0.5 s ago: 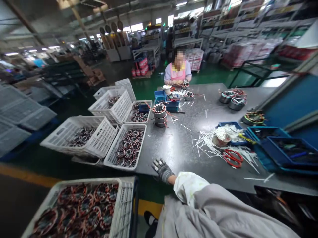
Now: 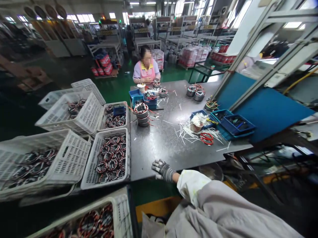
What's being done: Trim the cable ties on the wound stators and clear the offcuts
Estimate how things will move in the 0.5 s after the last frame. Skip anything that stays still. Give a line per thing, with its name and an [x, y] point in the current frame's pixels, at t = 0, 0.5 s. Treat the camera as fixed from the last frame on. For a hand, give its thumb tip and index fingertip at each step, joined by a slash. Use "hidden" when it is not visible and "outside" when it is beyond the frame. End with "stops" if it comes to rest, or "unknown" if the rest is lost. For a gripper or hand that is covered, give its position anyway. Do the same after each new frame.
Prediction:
right hand: [156, 179]/[152, 167] [188, 152]/[183, 148]

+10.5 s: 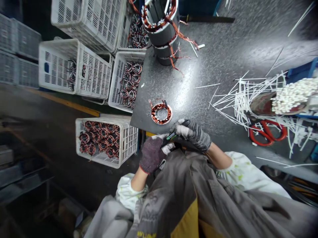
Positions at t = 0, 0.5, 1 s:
green and black marker pen: [170, 137] [205, 109] [199, 108]
small copper-wound stator: [161, 113] [161, 113] [162, 130]
left hand: [173, 144]/[169, 140] [171, 122]/[166, 117] [147, 124]/[158, 118]
right hand: [172, 129]/[176, 134] [200, 119]/[200, 113] [204, 128]/[198, 120]

